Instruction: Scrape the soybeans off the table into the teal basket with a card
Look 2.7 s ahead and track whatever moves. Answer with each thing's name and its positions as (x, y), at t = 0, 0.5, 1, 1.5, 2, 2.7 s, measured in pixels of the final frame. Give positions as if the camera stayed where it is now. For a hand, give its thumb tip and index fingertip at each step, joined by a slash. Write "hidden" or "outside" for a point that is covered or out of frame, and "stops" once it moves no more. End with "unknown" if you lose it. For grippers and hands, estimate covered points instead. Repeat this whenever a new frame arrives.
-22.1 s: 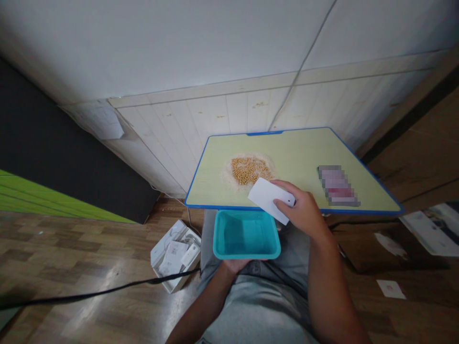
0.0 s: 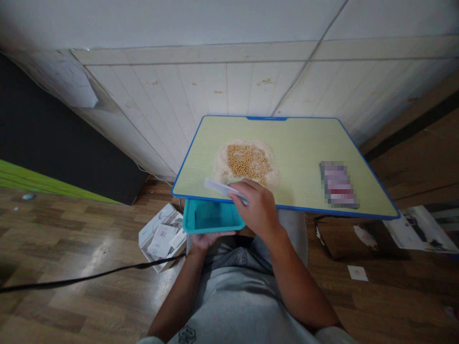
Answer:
white plastic scraper card: (227, 191) (240, 181) (230, 182) (228, 190) (246, 188) (236, 196)
teal plastic basket: (214, 214) (225, 217) (230, 219) stops
left hand: (195, 210)/(214, 203) (206, 208)/(229, 204) (212, 210)/(233, 203) (215, 213)/(229, 206) (213, 209)/(236, 204) (217, 213)/(232, 206)
right hand: (230, 192)/(222, 192) (244, 186)/(235, 182) (237, 186)/(225, 185) (233, 195)/(222, 196) (248, 193)/(240, 190) (239, 197)/(231, 197)

